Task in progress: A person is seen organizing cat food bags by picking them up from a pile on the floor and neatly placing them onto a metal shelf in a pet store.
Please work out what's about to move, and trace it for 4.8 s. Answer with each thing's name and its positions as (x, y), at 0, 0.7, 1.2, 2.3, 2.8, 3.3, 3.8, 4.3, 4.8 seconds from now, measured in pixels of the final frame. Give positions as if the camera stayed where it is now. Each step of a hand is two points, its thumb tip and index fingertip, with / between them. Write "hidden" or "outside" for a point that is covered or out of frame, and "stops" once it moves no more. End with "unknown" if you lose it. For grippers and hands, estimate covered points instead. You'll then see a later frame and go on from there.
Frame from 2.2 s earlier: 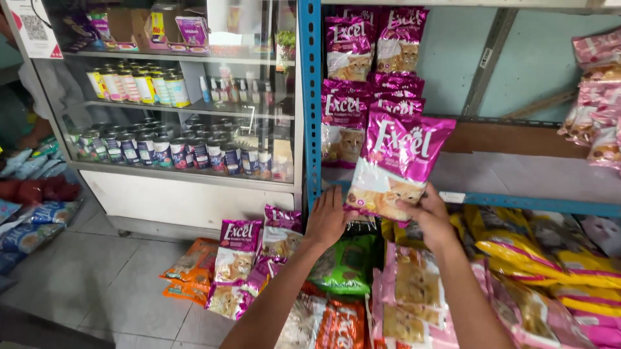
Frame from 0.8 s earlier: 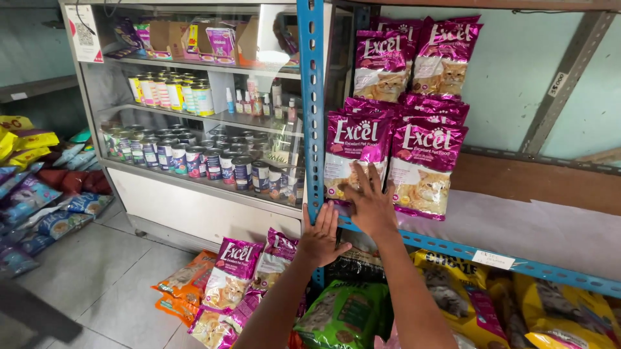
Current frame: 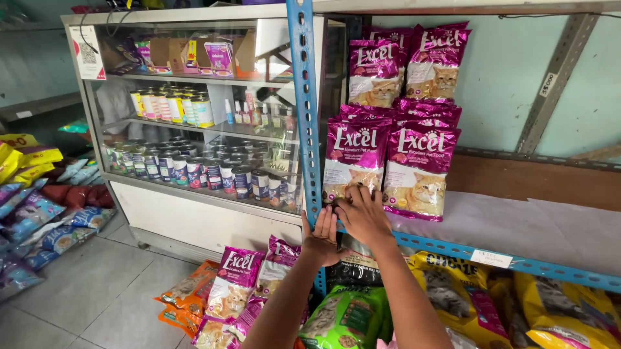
magenta Excel cat food bag: (353, 161) (354, 161) (353, 164) (358, 173) stops
magenta Excel cat food bag: (278, 267) (278, 267) (278, 267) (278, 267) (282, 281) (257, 290) (257, 337) outside outside
left hand: (351, 251)/(333, 214) (353, 252)/(334, 215) (343, 260)/(339, 217) (263, 293)/(249, 268) (270, 299)/(268, 290) (239, 296)/(246, 295) (230, 338)/(235, 325) outside outside
right hand: (337, 208)/(348, 212) (336, 214)/(347, 218) (339, 217)/(344, 205) (272, 285)/(290, 273) (282, 287)/(295, 295) (253, 299)/(270, 288) (265, 321)/(277, 315) outside outside

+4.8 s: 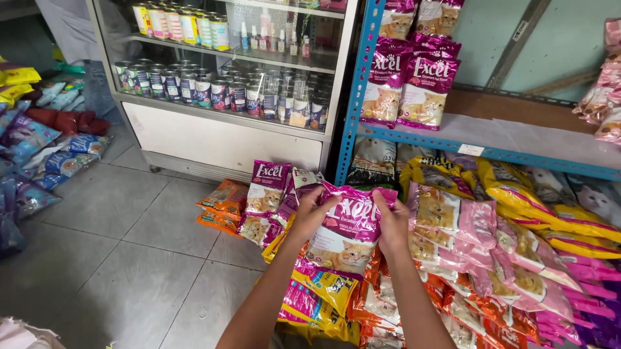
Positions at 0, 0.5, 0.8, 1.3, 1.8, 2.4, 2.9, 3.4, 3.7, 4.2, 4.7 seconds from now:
magenta Excel cat food bag: (347, 231) (351, 234) (353, 242) (354, 238) (348, 220) (376, 190) (436, 123) (440, 85) (426, 97) (429, 90) (428, 91)
left hand: (337, 206)/(332, 206) (345, 198)/(342, 185) (350, 198)/(350, 194) (335, 210)/(320, 210) (338, 214)/(330, 206) (362, 227)/(351, 198) (390, 136)/(386, 139) (401, 121)/(403, 101) (400, 122)/(401, 112) (399, 120)/(396, 112) (398, 118)/(395, 113)
right hand: (369, 191)/(370, 198) (389, 200)/(387, 212) (384, 203)/(383, 215) (379, 197)/(376, 212) (359, 217)/(367, 203) (380, 226)/(392, 203) (434, 151)/(448, 134) (438, 109)/(452, 98) (428, 118)/(456, 111) (410, 129)/(407, 115) (412, 126)/(408, 110)

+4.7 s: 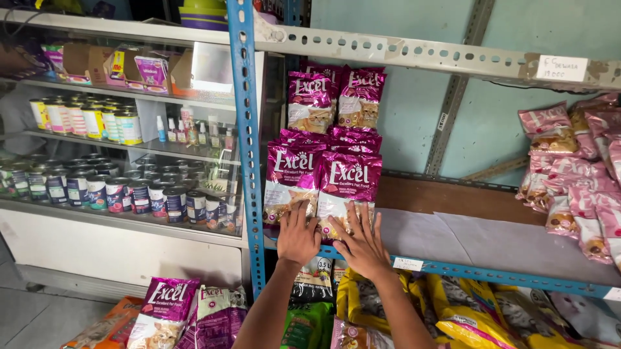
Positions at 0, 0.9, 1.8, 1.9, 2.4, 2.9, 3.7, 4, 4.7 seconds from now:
magenta Excel cat food bag: (347, 196) (357, 204) stops
magenta Excel cat food bag: hidden hidden (205, 325) (209, 324) (192, 312) outside outside outside outside
left hand: (317, 229)/(316, 221) (210, 274)/(207, 269) outside/(212, 337) outside/(210, 340) (172, 327)/(179, 341) outside/(139, 346) outside outside outside
right hand: (333, 240)/(327, 218) (246, 282)/(255, 252) (220, 345)/(228, 306) (219, 338)/(224, 305) (203, 328)/(218, 295) outside/(185, 337) outside outside outside

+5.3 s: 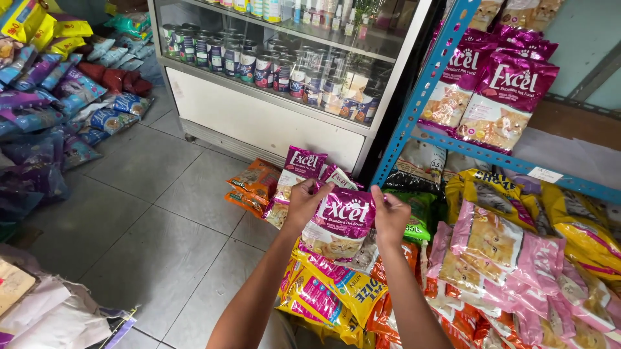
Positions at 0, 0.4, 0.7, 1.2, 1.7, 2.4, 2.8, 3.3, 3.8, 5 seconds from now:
magenta Excel cat food bag: (340, 223) (349, 219) (360, 210) (441, 160) (476, 82) (463, 85) (460, 83) (456, 81) (459, 96) (459, 96)
left hand: (337, 186)/(326, 198) (339, 180)/(332, 196) (347, 163)/(348, 177) (426, 166)/(421, 144) (429, 128)/(433, 93) (433, 137)/(421, 107) (432, 134)/(419, 103) (435, 132)/(424, 100) (427, 137)/(432, 106) (296, 188)/(284, 167)
right hand: (375, 193)/(372, 203) (393, 179)/(382, 191) (404, 204)/(401, 192) (456, 182)/(462, 172) (486, 104)/(501, 91) (445, 120)/(473, 83) (442, 116)/(463, 85) (436, 119)/(450, 87) (439, 121)/(448, 93) (306, 190)/(317, 168)

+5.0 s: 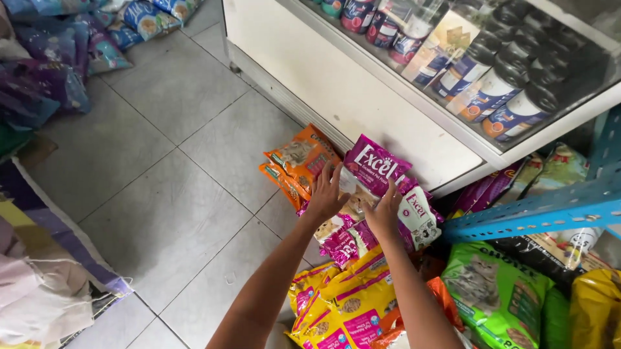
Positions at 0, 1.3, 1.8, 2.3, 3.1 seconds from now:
magenta Excel cat food bag: (364, 181) (345, 237) outside outside outside
left hand: (350, 196)/(343, 163) (323, 284)/(321, 223) outside outside outside
right hand: (363, 204)/(388, 179) (349, 266)/(369, 238) outside outside outside

